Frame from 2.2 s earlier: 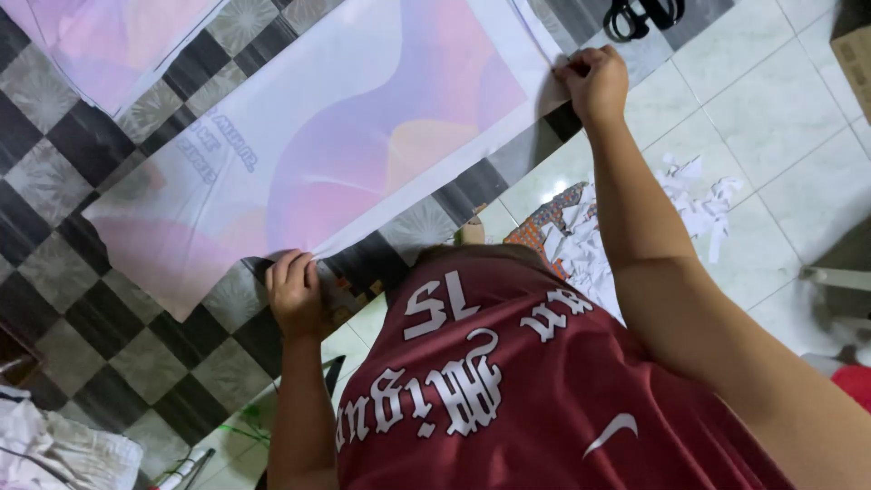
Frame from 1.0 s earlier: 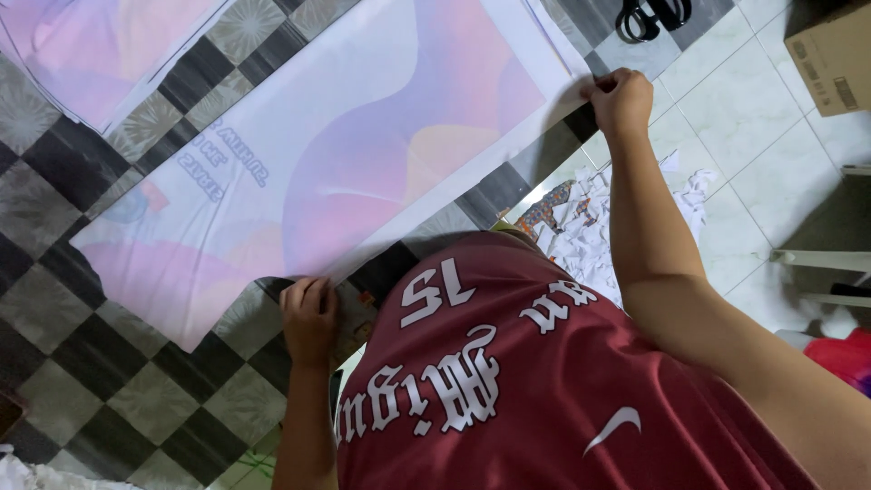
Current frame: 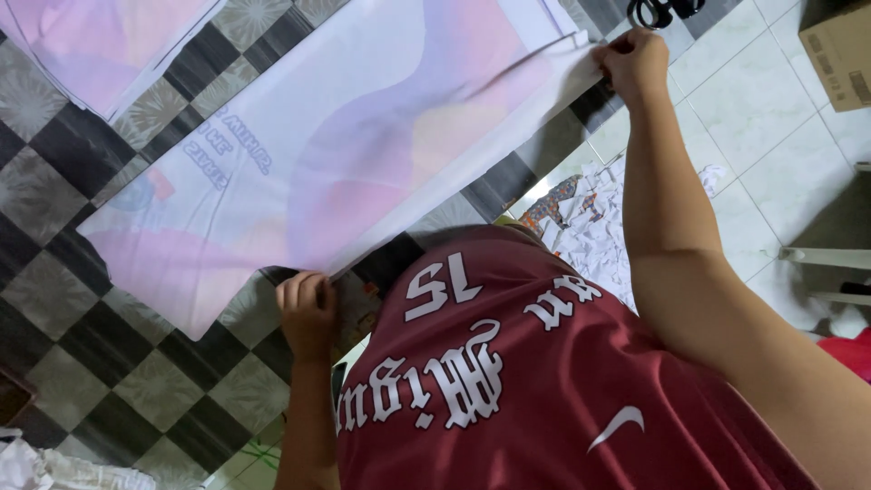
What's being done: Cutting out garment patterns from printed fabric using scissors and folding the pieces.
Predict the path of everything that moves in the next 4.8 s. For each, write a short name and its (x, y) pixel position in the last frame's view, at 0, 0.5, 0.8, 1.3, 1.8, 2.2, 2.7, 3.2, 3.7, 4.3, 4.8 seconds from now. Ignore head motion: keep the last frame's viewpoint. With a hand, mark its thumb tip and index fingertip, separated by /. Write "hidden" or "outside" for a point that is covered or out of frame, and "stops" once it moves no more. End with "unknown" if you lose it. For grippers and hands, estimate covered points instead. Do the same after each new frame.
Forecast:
pastel printed fabric panel: (347, 147) (348, 147) (347, 142) (347, 145) (346, 152) (341, 143) (345, 150) (345, 150) (345, 150) (367, 156) (367, 158)
black tailor scissors: (659, 10) (659, 10) (659, 10) (659, 10) (659, 10) (659, 10) outside outside (609, 166) (615, 169) (614, 179)
left hand: (324, 279)/(323, 278) (333, 278)/(328, 275) (337, 278)/(329, 275) (379, 282)/(363, 259) (388, 276)/(368, 254) (382, 259)/(349, 242) (372, 250)/(335, 239) (335, 306)/(298, 296) (332, 292)/(310, 284) (322, 280)/(321, 290) (318, 286)/(320, 291)
right hand: (596, 54)/(609, 55) (594, 70)/(610, 62) (592, 50)/(609, 43) outside unknown

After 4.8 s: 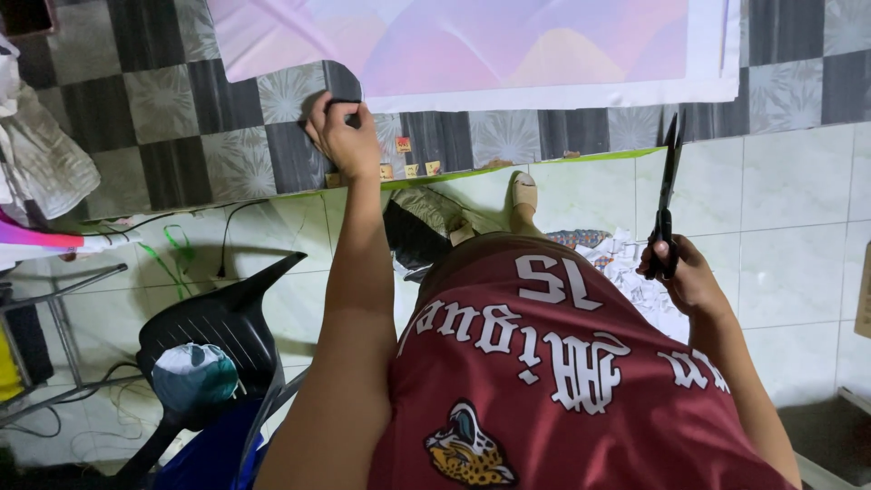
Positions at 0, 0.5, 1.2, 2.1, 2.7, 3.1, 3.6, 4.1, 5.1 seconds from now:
pastel printed fabric panel: (470, 44) (469, 43) (460, 37) (447, 26) (451, 18) (445, 13) (454, 10) stops
black tailor scissors: (666, 204) (664, 203) (668, 202) (683, 162) (814, 62) (821, 27) (827, 34) stops
right hand: (659, 243)/(653, 251) (656, 243)/(651, 249) (659, 236)/(653, 237) (681, 190)/(667, 201) (775, 117)/(816, 110) (780, 85)/(807, 68) (726, 78)/(732, 78) (728, 73)/(734, 81) (717, 75)/(728, 78)

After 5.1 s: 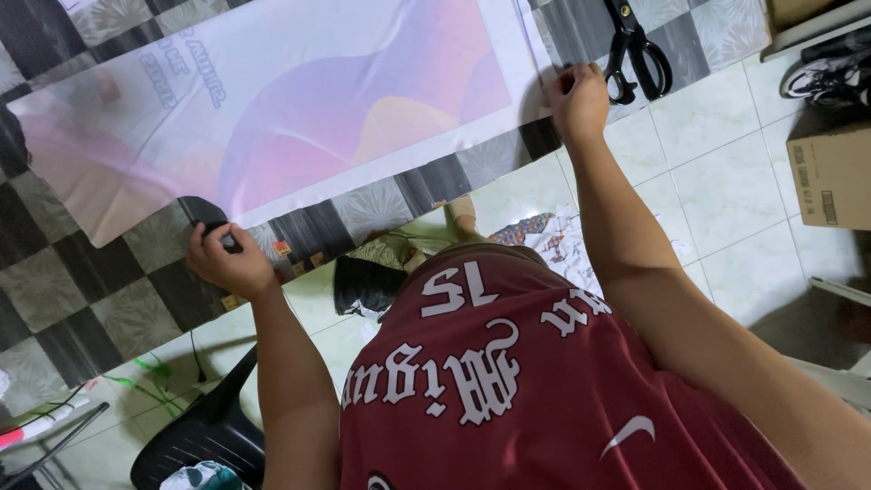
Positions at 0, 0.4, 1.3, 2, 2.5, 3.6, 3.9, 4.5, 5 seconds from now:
black tailor scissors: (627, 22) (627, 22) (627, 22) (627, 22) (627, 22) (627, 22) (627, 22) (619, 31) (588, 204)
left hand: (227, 227)/(228, 229) (227, 228)/(227, 229) (227, 229)/(228, 229) (225, 231)/(227, 231) (235, 222)/(229, 222) (245, 226)/(237, 213) (243, 224)/(236, 212) (255, 227)/(236, 209) (264, 228)/(247, 212)
right hand: (550, 85)/(560, 85) (552, 82)/(560, 84) (555, 83)/(560, 85) (563, 104)/(570, 108) (557, 94)/(562, 80) outside outside (616, 94)/(641, 76) (599, 236)/(591, 240)

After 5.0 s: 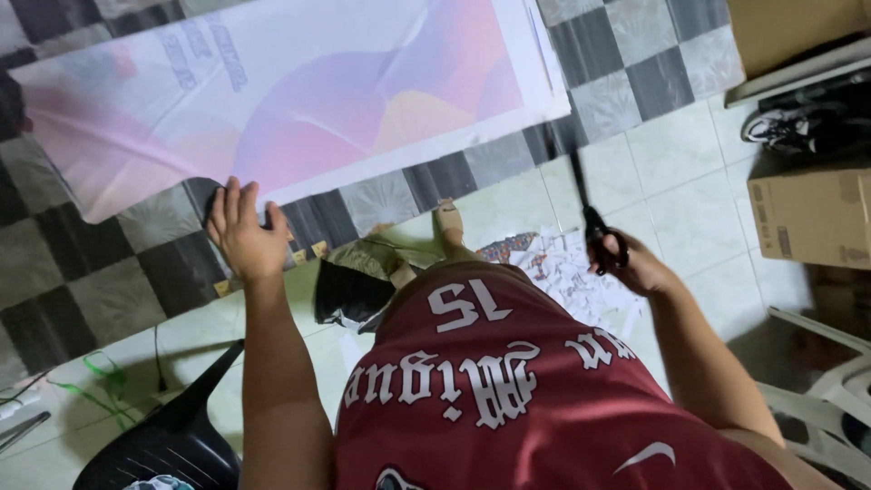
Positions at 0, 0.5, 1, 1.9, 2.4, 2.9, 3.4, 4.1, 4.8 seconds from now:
black tailor scissors: (588, 207) (557, 182) (549, 170) (545, 161) (540, 141) (539, 135) (539, 140) (531, 109) (526, 92)
right hand: (601, 235)/(591, 241) (571, 207)/(564, 218) (553, 196)/(555, 210) (552, 184)/(552, 201) (547, 164)/(547, 181) (543, 159)/(546, 176) (536, 169)/(545, 180) (533, 128)/(536, 150) (528, 109)/(529, 134)

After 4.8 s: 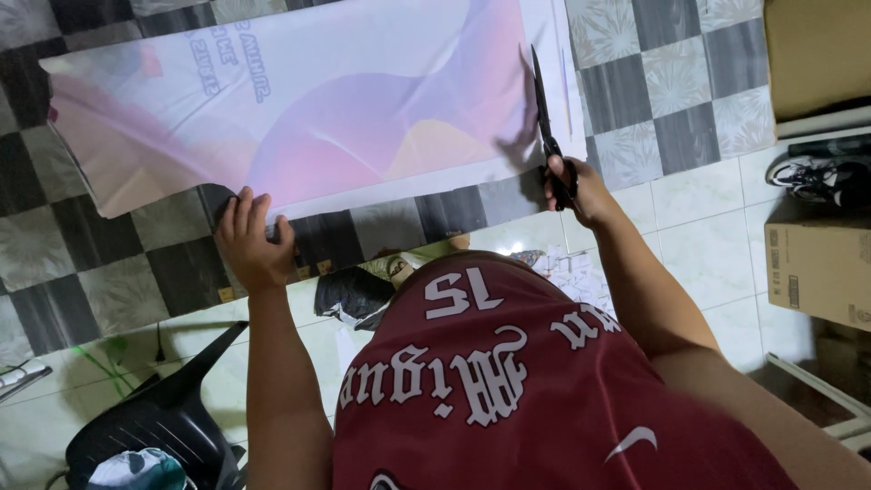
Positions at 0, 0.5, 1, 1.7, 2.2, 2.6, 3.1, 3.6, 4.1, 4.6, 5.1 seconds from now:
black tailor scissors: (548, 133) (544, 126) (541, 92) (538, 77) (535, 66) (530, 44) (529, 44) (537, 59) (636, 301) (650, 178) (627, 97)
white fabric strip: (562, 82) (562, 82) (562, 82) (562, 82) (562, 82) (562, 82) (562, 82) (554, 62) hidden hidden hidden
left hand: (281, 217)/(267, 198) (282, 216)/(268, 196) (284, 218)/(270, 198) (282, 215)/(267, 194) (283, 216)/(268, 195) (283, 214)/(267, 194) (283, 216)/(269, 195) (282, 216)/(267, 197) (280, 210)/(268, 191) (278, 210)/(270, 194) (512, 188)/(505, 176)
right hand: (548, 154)/(546, 176) (537, 154)/(545, 170) (540, 108)/(538, 136) (535, 93)/(537, 122) (525, 88)/(535, 111) (527, 58)/(530, 89) (519, 67)/(530, 88) (555, 117)/(570, 88) (617, 331)/(637, 327) (645, 212)/(653, 208) (668, 107)/(661, 113)

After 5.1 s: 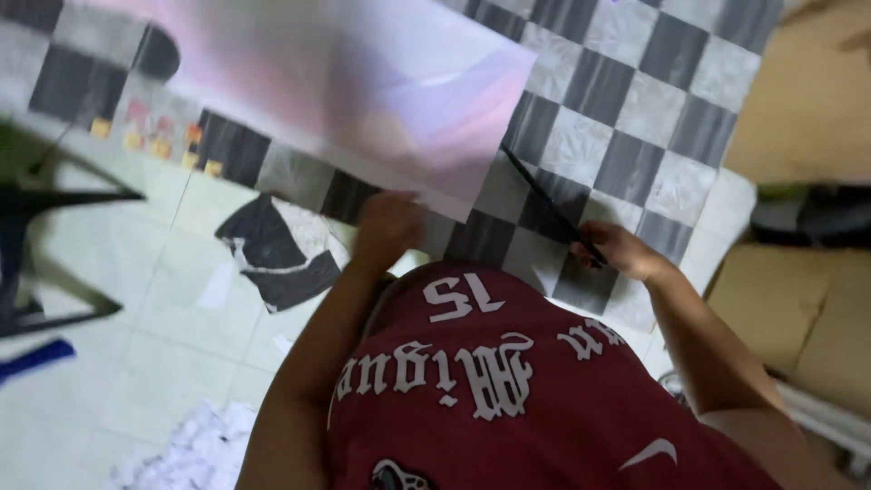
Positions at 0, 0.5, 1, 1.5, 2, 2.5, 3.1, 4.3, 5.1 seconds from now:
pastel printed fabric panel: (347, 82) (347, 82) (347, 82) (347, 82) (347, 82) (590, 202) (591, 210) (567, 215) (559, 205)
black tailor scissors: (558, 215) (572, 256) (642, 230) (671, 246) (649, 271) (667, 289) (661, 290) (617, 282) (585, 261)
left hand: (421, 221)/(421, 206) (469, 234)/(463, 207) (519, 257)/(509, 231) (593, 290)/(583, 263) (584, 273)/(571, 266) (588, 272)/(583, 274) (592, 278)/(589, 281) (594, 284)/(590, 284) (596, 284)/(591, 284)
right hand: (581, 244)/(576, 247) (583, 295)/(585, 286) (669, 263)/(662, 246) (694, 274)/(685, 260) (684, 296)/(678, 292) (690, 304)/(692, 303) (686, 310)/(693, 306) (641, 298)/(642, 296) (608, 273)/(609, 274)

